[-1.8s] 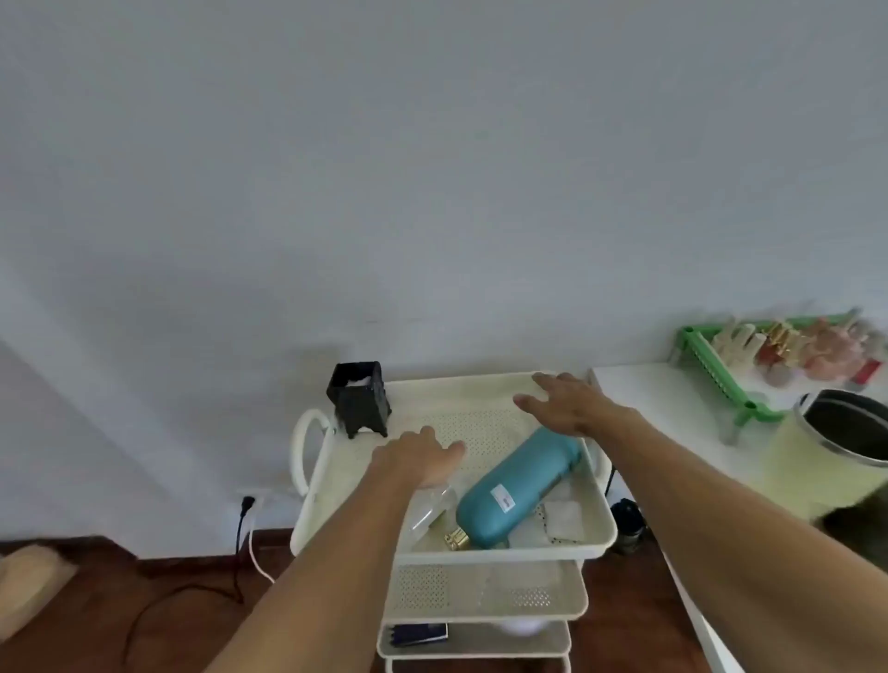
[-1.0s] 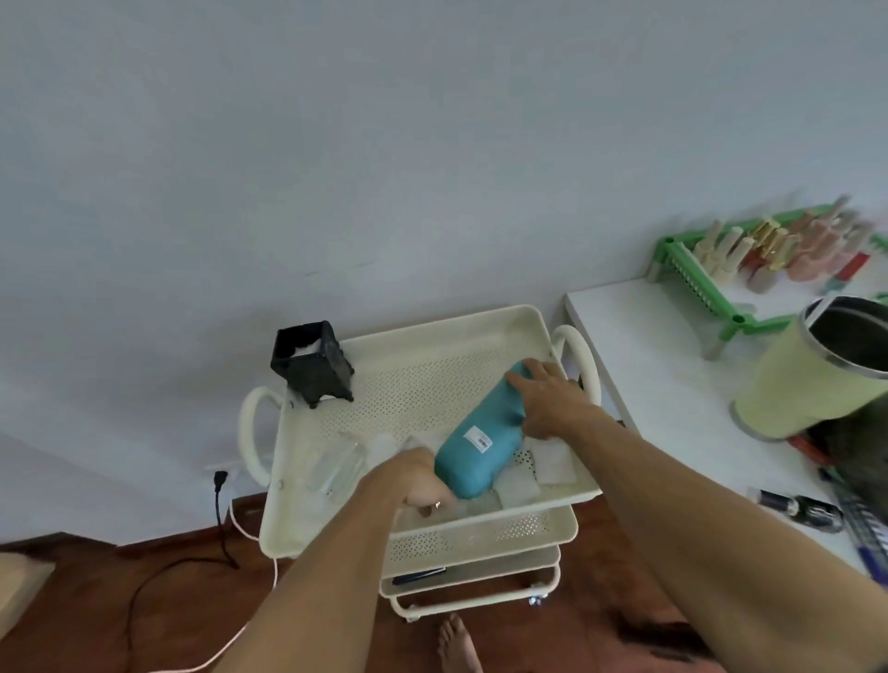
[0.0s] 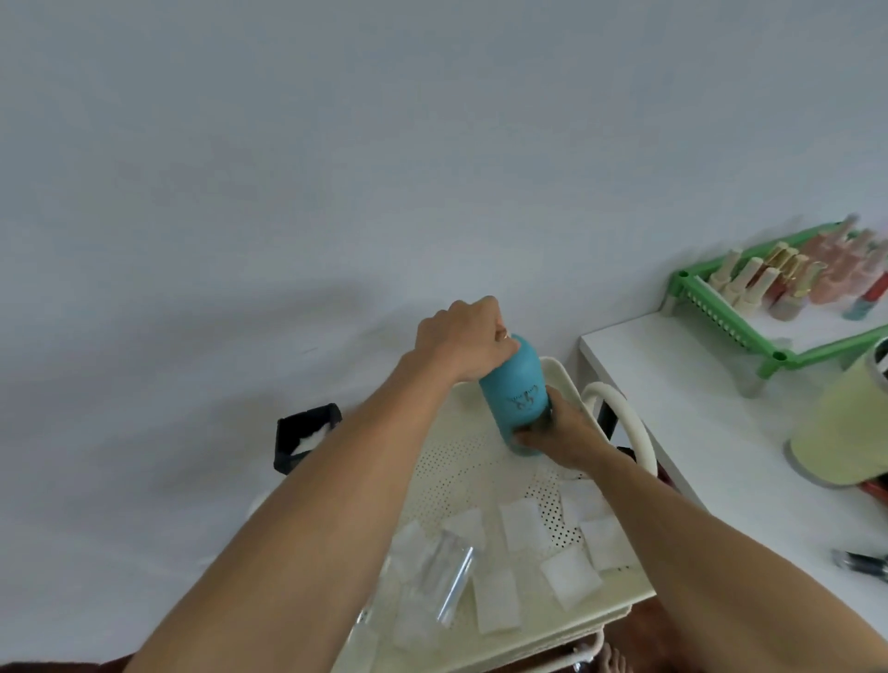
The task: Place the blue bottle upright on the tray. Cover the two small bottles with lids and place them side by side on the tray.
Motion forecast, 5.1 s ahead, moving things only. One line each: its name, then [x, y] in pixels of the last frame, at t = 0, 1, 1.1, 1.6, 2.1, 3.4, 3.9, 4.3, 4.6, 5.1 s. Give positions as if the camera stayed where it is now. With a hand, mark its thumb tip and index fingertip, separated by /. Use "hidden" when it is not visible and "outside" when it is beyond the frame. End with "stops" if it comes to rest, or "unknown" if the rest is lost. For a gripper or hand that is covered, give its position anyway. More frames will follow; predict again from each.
small clear bottle with white lid: [444, 577] [444, 577] [444, 577] [447, 574] [449, 536] [456, 437] stops
small clear bottle with white lid: [360, 593] [360, 593] [360, 593] [360, 593] [360, 593] [360, 593] [360, 593] [352, 588] [353, 596] [367, 527]
left hand: [511, 336]/[495, 327] [477, 461]/[447, 437] [465, 497]/[431, 473] [444, 646]/[404, 591] [433, 559]/[402, 545] [463, 406]/[433, 400] [382, 504]/[366, 493] [355, 613]/[319, 574] [349, 648]/[322, 615] [365, 552]/[336, 521]
right hand: [510, 439]/[524, 398] [496, 468]/[511, 469] [482, 480]/[498, 481] [445, 542]/[463, 546] [463, 511]/[467, 519] [462, 464]/[477, 439] [424, 500]/[434, 491] [379, 535]/[389, 528] [369, 549]/[378, 545] [403, 502]/[408, 503]

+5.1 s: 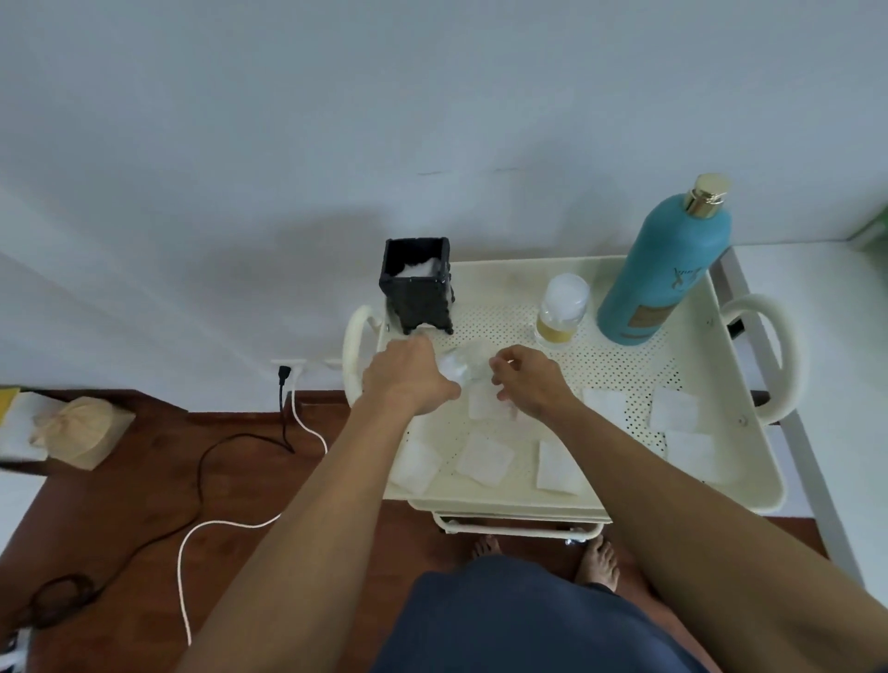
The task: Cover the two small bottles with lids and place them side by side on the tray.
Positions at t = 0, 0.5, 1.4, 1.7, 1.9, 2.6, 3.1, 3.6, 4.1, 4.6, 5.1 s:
blue bottle with gold cap: [663, 266] [663, 266] [663, 266] [663, 266] [663, 266] [667, 263] [679, 251] [697, 250] stops
small clear bottle with white lid: [562, 309] [562, 309] [562, 309] [562, 309] [562, 309] [564, 306] [597, 287] [611, 281] stops
small clear bottle with white lid: [458, 368] [505, 297] [498, 297] [495, 302] [495, 302] [495, 302] [495, 302] [495, 302] [495, 302] [495, 302] [500, 309]
left hand: [455, 387]/[428, 353] [519, 305]/[494, 278] [519, 290]/[494, 269] [541, 331]/[527, 321] [553, 344]/[533, 323] [571, 327]/[547, 309] [599, 308]/[575, 292] [614, 304]/[590, 289] [586, 337]/[557, 314] [496, 349]/[483, 342] [476, 326]/[484, 309]
right hand: [494, 357]/[494, 360] [510, 338]/[519, 323] [519, 351]/[525, 333] [555, 361]/[551, 364] [597, 355]/[596, 359] [616, 323]/[661, 313] [630, 317]/[669, 308] [642, 317]/[668, 318] [623, 335]/[652, 335] [547, 334]/[558, 336] [519, 328]/[521, 325]

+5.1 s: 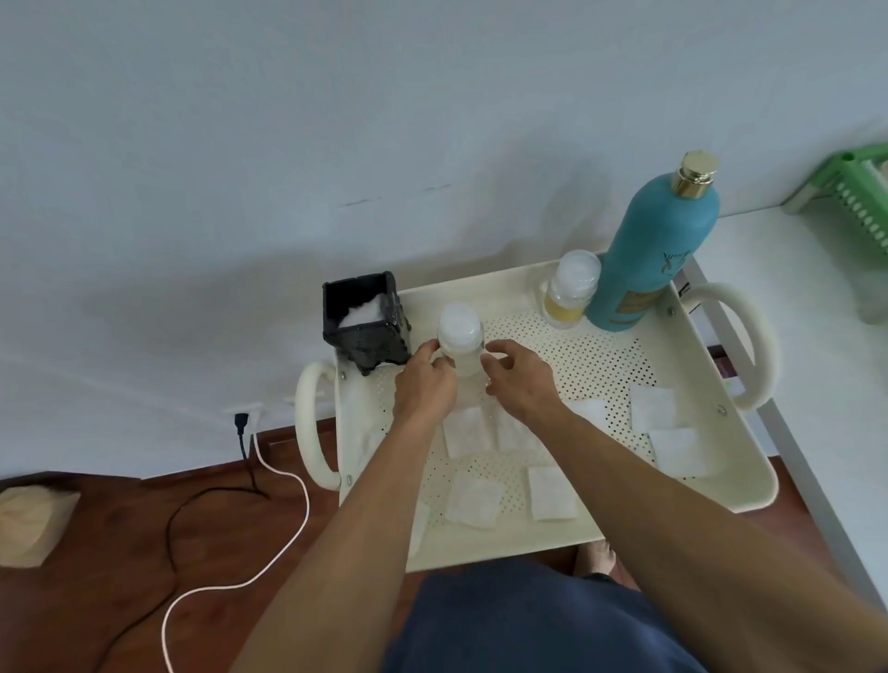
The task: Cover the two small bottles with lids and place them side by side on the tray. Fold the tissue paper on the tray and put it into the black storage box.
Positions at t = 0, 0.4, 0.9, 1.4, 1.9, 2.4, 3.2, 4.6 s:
small clear bottle with white lid: [461, 339] [493, 324] [529, 292] stops
white tissue square: [384, 456] [384, 456] [384, 456] [384, 456] [384, 456] [395, 446] [412, 428] [296, 315]
white tissue square: [468, 432] [468, 432] [468, 432] [468, 432] [468, 432] [468, 432] [462, 412] [368, 306]
left hand: [438, 359]/[444, 336] [474, 339]/[478, 335] [514, 309]/[510, 313] [519, 312]/[513, 316] [465, 356]/[463, 357] [397, 439]/[386, 412] [387, 431]/[389, 428] [302, 311]/[290, 295]
right hand: [484, 354]/[485, 347] [512, 345]/[512, 333] [539, 310]/[533, 323] [538, 313]/[531, 326] [505, 358]/[509, 356] [471, 409]/[480, 393] [483, 393]/[476, 398] [375, 283]/[374, 281]

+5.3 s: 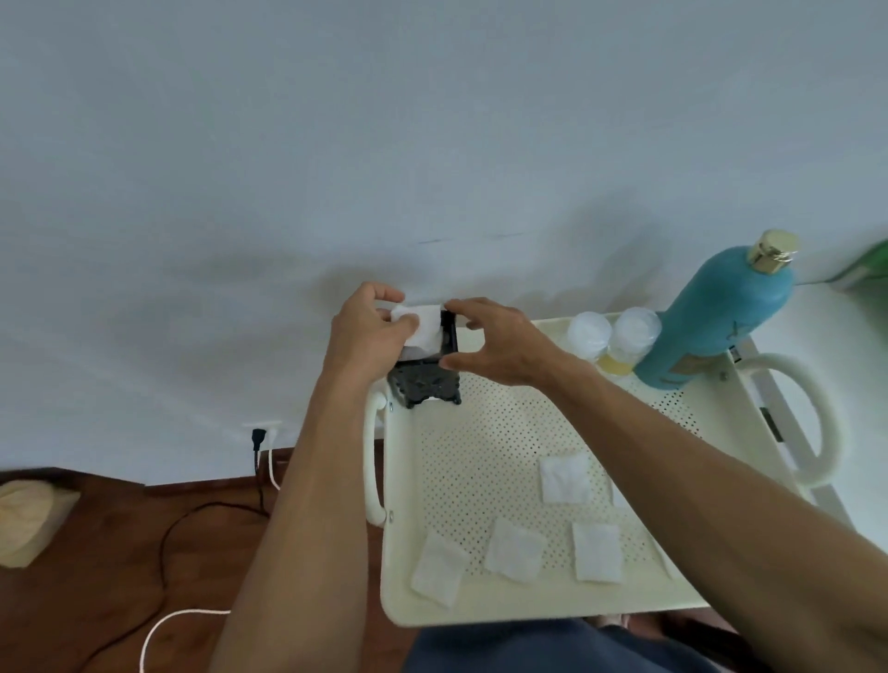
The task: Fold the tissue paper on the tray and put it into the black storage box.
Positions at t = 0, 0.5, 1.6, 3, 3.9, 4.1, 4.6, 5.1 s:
white tissue square: [419, 329] [430, 338] [422, 348] [422, 348] hidden hidden hidden hidden
white tissue square: [440, 569] [440, 569] [440, 569] [448, 440] [378, 385] [377, 367] [421, 327] [435, 339]
white tissue square: [515, 550] [515, 550] [515, 550] [495, 420] [412, 343] [416, 342] hidden hidden
left hand: [413, 316]/[405, 295] [418, 316]/[422, 308] [452, 471]/[443, 450] [431, 413]/[429, 411] [361, 367]/[363, 354] [360, 351]/[361, 336] [403, 309]/[394, 294] [432, 334]/[428, 333]
right hand: [441, 361]/[445, 302] [437, 360]/[444, 299] [480, 453]/[487, 401] [506, 399]/[511, 406] [434, 337]/[436, 338] [433, 318]/[438, 311] [437, 355]/[442, 303] [437, 355]/[443, 301]

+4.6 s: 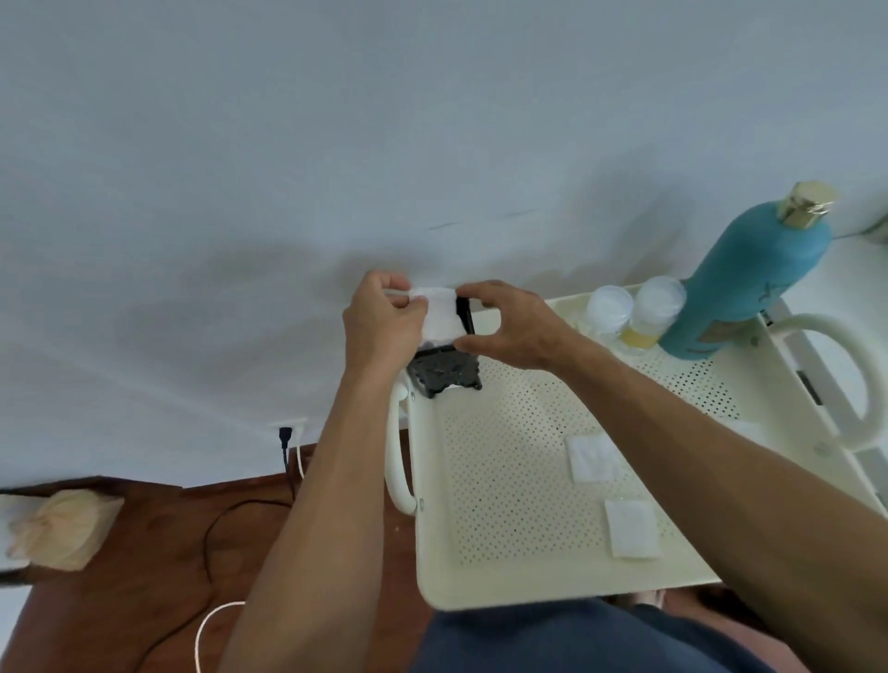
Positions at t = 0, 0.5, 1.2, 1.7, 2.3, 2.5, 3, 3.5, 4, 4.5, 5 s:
white tissue square: [437, 314] [452, 325] [448, 332] [448, 332] [448, 332] [448, 332] [448, 332] hidden hidden hidden hidden
white tissue square: [633, 529] [633, 529] [633, 529] [633, 529] [639, 531] [621, 516] [539, 440] [444, 378] [401, 345] [441, 319] [452, 325]
white tissue square: [594, 457] [594, 457] [594, 457] [594, 457] [591, 453] [590, 445] [543, 381] [445, 322] [433, 327] hidden hidden
left hand: [417, 297]/[408, 283] [449, 320]/[444, 320] [444, 330]/[445, 334] [588, 477]/[569, 467] [613, 505]/[602, 498] [598, 496]/[592, 487] [511, 414]/[515, 408] [398, 359]/[429, 349] [365, 335]/[392, 325] [417, 304]/[428, 295] [456, 323]/[439, 315]
right hand: [455, 341]/[456, 288] [456, 341]/[457, 286] [498, 344]/[499, 303] [581, 416]/[580, 388] [599, 434]/[595, 434] [598, 423]/[595, 422] [555, 352]/[549, 356] [453, 289]/[453, 290] [445, 310]/[437, 310] [467, 330]/[458, 294] [464, 338]/[458, 288]

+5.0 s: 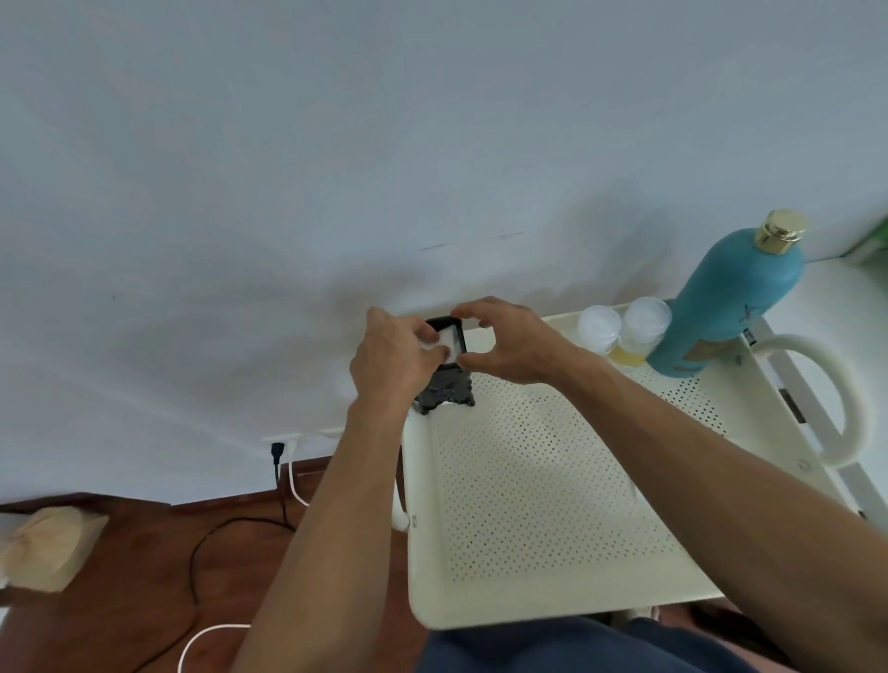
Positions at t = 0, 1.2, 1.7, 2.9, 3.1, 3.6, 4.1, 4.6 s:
white tissue square: [698, 541] [698, 541] [714, 534] [443, 394] [416, 390] [393, 342] [441, 341] [440, 343]
white tissue square: [645, 477] [645, 477] [661, 483] [431, 336] [429, 341] [435, 340] hidden hidden
left hand: [450, 341]/[434, 332] [685, 516]/[647, 520] [693, 528]/[660, 520] [414, 370]/[412, 359] [385, 372]/[385, 365] [373, 340]/[385, 331] [446, 330]/[435, 328] [438, 334]/[426, 330]
right hand: [457, 356]/[452, 307] [643, 440]/[629, 416] [659, 454]/[647, 451] [433, 302]/[433, 304] [427, 323]/[424, 322] [436, 318]/[433, 302] [458, 360]/[454, 308] [481, 357]/[473, 304]

